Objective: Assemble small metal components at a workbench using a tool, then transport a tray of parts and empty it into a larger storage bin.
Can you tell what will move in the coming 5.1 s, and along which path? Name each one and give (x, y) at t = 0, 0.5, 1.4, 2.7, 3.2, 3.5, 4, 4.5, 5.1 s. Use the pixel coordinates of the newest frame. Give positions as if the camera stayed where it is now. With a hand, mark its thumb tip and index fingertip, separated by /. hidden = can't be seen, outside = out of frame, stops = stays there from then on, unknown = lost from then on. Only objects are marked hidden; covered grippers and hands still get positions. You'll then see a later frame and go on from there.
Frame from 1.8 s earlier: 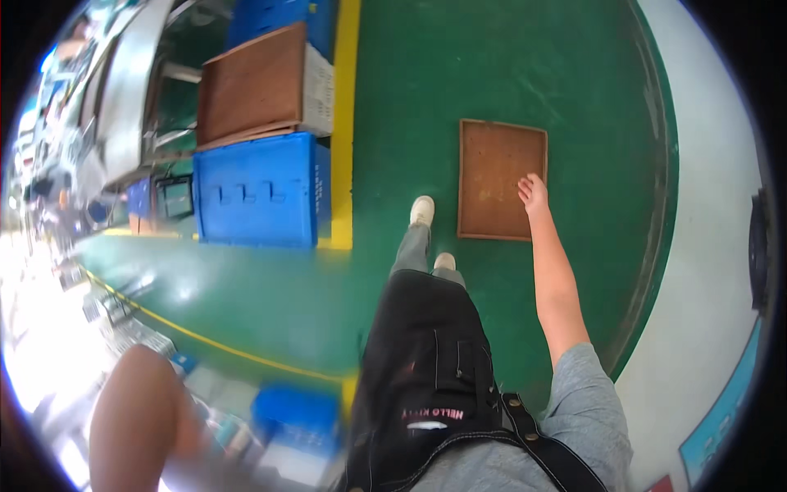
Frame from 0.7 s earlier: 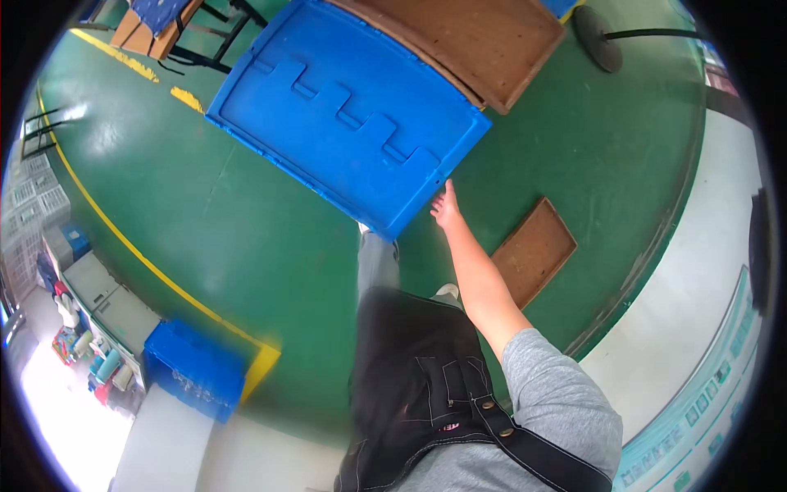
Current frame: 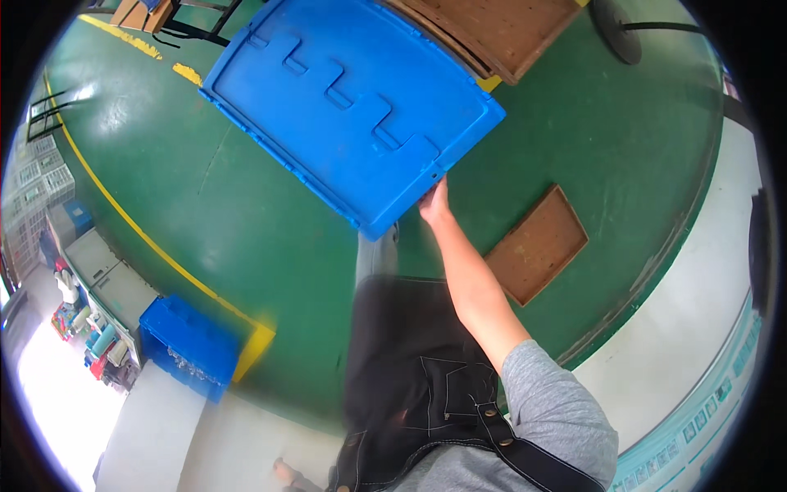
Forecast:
blue plastic crate with hinged lids: (352, 108) (412, 179) (407, 220) (417, 175) (419, 161) (419, 161) (419, 161) (412, 170) (421, 182)
small clear plastic bag with label: hidden hidden hidden (420, 134) (420, 134) (420, 134) (420, 134) (416, 138) (410, 152)
small clear plastic bag with label: hidden hidden (366, 158) (366, 158) (366, 158) (366, 158) (366, 158) (365, 161) (367, 176)
left hand: (282, 459)/(280, 457) (310, 443)/(302, 439) (277, 458)/(272, 451) (397, 461)/(388, 455) (375, 470)/(365, 465) (299, 444)/(290, 439) (321, 242)/(305, 233) (340, 214)/(335, 214) (342, 233)/(338, 227)
right hand: (447, 168)/(425, 168) (502, 225)/(479, 219) (485, 332)/(468, 340) (569, 204)/(562, 212) (582, 211)/(576, 216) (587, 242)/(581, 246) (472, 287)/(466, 294) (435, 267)/(431, 269) (432, 270)/(435, 268)

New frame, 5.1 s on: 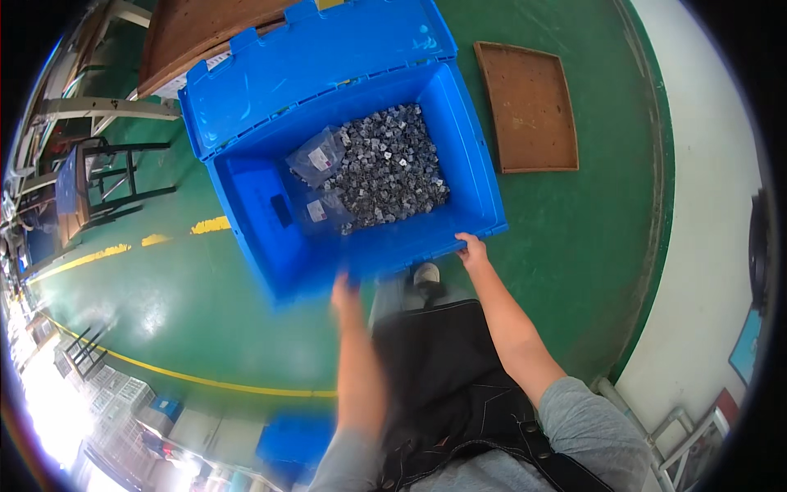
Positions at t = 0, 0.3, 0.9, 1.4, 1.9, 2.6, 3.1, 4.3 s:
blue plastic crate with hinged lids: (354, 170) (358, 183) (362, 188) stops
left hand: (344, 275)/(339, 274) (358, 277)/(354, 274) (245, 367)/(245, 363) (289, 404)/(276, 395) (256, 434)/(230, 419) outside (385, 428)/(370, 422) (385, 301)/(371, 290)
right hand: (455, 235)/(460, 231) (455, 233)/(458, 230) (495, 270)/(491, 267) (666, 251)/(656, 247) (655, 301)/(647, 304) (665, 217)/(653, 218) (674, 225)/(667, 228) (662, 189)/(658, 194)

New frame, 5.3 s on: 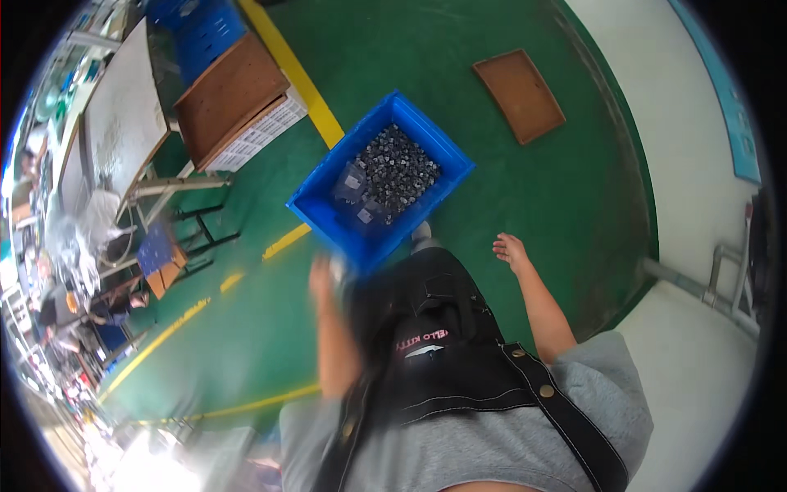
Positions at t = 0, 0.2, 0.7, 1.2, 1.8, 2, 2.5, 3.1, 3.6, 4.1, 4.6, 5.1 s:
blue plastic crate with hinged lids: (380, 180) (380, 180) (380, 180) (382, 180) (395, 170) (416, 153) (419, 146) (452, 128) (465, 118) (470, 110) (461, 100) (468, 105)
pile of small metal parts: (393, 172) (393, 172) (393, 172) (399, 169) (408, 162) (426, 145) (428, 138) (444, 131) (457, 123) (476, 125) (468, 97) (466, 100)
small clear plastic bag with label: (352, 182) (352, 182) (352, 182) (353, 182) (365, 168) (386, 151) (389, 148) (414, 124) (436, 106) (471, 95) (489, 102) (489, 103)
small clear plastic bag with label: (366, 215) (366, 215) (366, 215) (369, 219) (373, 203) (399, 186) (402, 185) (423, 164) (439, 147) (462, 134) (482, 123) (478, 128)
left hand: (326, 258)/(322, 254) (402, 178)/(404, 168) (235, 232)/(239, 232) (309, 210)/(313, 210) (319, 194)/(317, 190) (340, 174)/(339, 174) (353, 177)/(355, 177) (400, 131)/(397, 134) (428, 100)/(422, 106) (468, 80)/(465, 80) (492, 116)/(470, 103) (486, 130)/(466, 122)
right hand: (500, 233)/(498, 235) (472, 241)/(471, 242) (378, 265)/(373, 268) (365, 263)/(356, 256) (365, 234)/(360, 234) (385, 216)/(387, 218) (394, 221)/(392, 225) (445, 176)/(435, 181) (465, 158)/(451, 161) (505, 134)/(492, 136) (543, 246)/(537, 241) (601, 142)/(596, 141)

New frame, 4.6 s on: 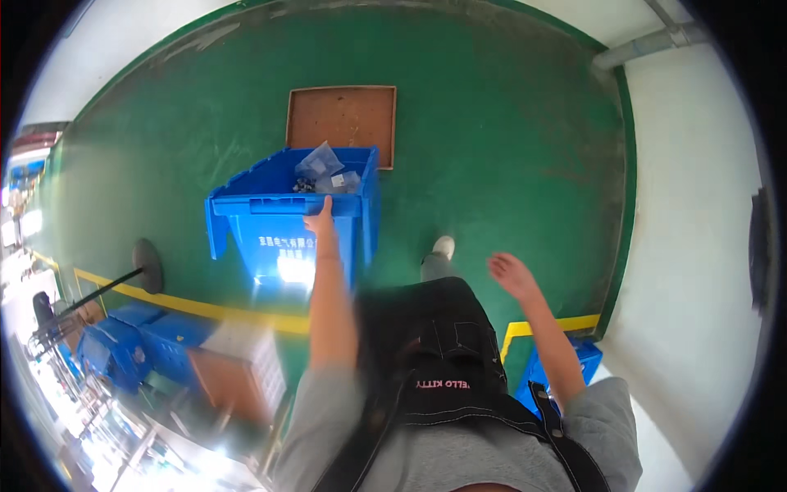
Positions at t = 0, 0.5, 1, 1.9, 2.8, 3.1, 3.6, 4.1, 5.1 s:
blue plastic crate with hinged lids: (299, 219) (307, 211) (307, 167) (297, 223) (312, 229) (313, 229) (306, 223) (308, 225) (317, 223)
pile of small metal parts: (304, 186) (303, 184) (308, 147) hidden hidden hidden hidden hidden hidden
small clear plastic bag with label: (318, 162) (319, 152) (323, 120) hidden hidden hidden hidden hidden hidden
small clear plastic bag with label: (341, 182) (342, 175) (347, 137) hidden hidden hidden hidden hidden hidden
left hand: (331, 195)/(307, 206) (346, 202)/(329, 215) (356, 208)/(343, 224) (373, 188)/(359, 212) (367, 185)/(358, 206) (367, 184)/(359, 206) (370, 187)/(362, 209) (375, 190)/(366, 209) (373, 176)/(368, 194)
right hand: (506, 255)/(496, 254) (428, 110)/(422, 114) (435, 22)/(437, 30) (297, 205)/(297, 210) (300, 176)/(301, 193) (298, 178)/(302, 192) (310, 180)/(306, 203) (320, 177)/(313, 193) (322, 167)/(318, 184)

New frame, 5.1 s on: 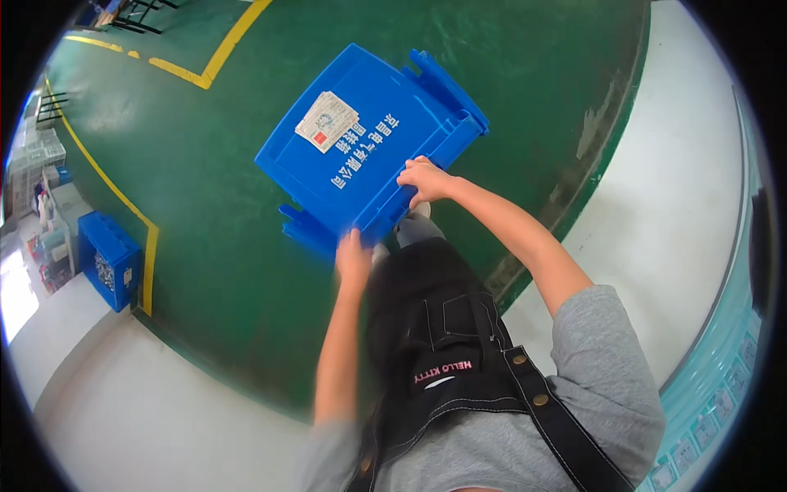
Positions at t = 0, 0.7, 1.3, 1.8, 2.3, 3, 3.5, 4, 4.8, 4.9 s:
blue plastic crate with hinged lids: (366, 148) (369, 150) (357, 143) (355, 145) (353, 139) (349, 140) (361, 140) (354, 141) (343, 157) (345, 159)
left hand: (371, 250)/(359, 234) (386, 249)/(376, 238) (390, 249)/(381, 238) (384, 243)/(384, 233) (387, 237)/(385, 235) (383, 235)/(380, 235) (355, 239)/(355, 231) (198, 237)/(197, 234) (264, 119)/(260, 126) (264, 119)/(260, 126)
right hand: (416, 210)/(404, 188) (429, 208)/(420, 189) (428, 206)/(421, 189) (427, 196)/(421, 185) (428, 192)/(423, 182) (416, 177)/(440, 172) (414, 180)/(436, 180) (418, 185)/(438, 187) (445, 223)/(440, 228) (447, 226)/(444, 230)

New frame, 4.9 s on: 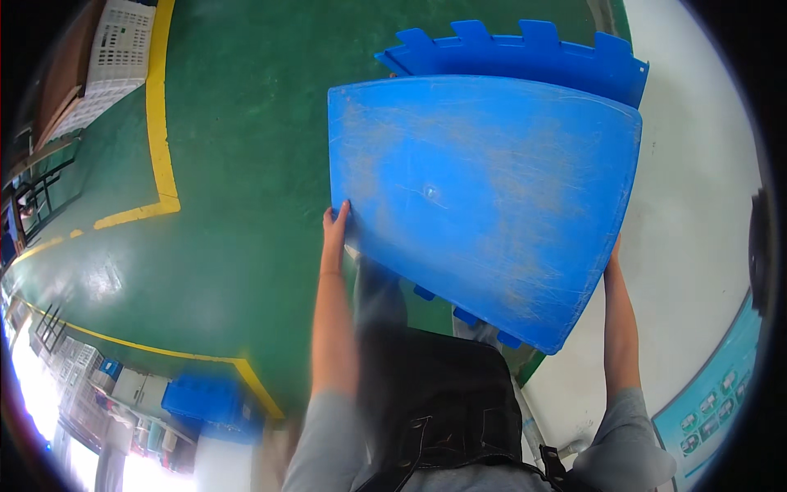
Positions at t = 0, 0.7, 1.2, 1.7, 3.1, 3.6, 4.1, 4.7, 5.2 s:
blue plastic crate with hinged lids: (484, 197) (533, 176) (608, 184) (621, 269) (402, 372) (403, 372) (404, 336) (407, 305) (407, 305)
left hand: (345, 202)/(331, 207) (358, 197)/(330, 201) (367, 251)/(332, 239) (425, 416)/(420, 378) (601, 398)/(599, 394) (489, 388)/(495, 361) (501, 316)/(497, 308) (577, 167)/(570, 152) (604, 135)/(582, 117)
right hand: (607, 215)/(599, 216) (635, 214)/(625, 216) (673, 228)/(661, 230) (743, 224)/(731, 200) (481, 361)/(457, 389) (500, 339)/(481, 343) (610, 237)/(602, 219) (612, 138)/(611, 127) (588, 122)/(585, 119)

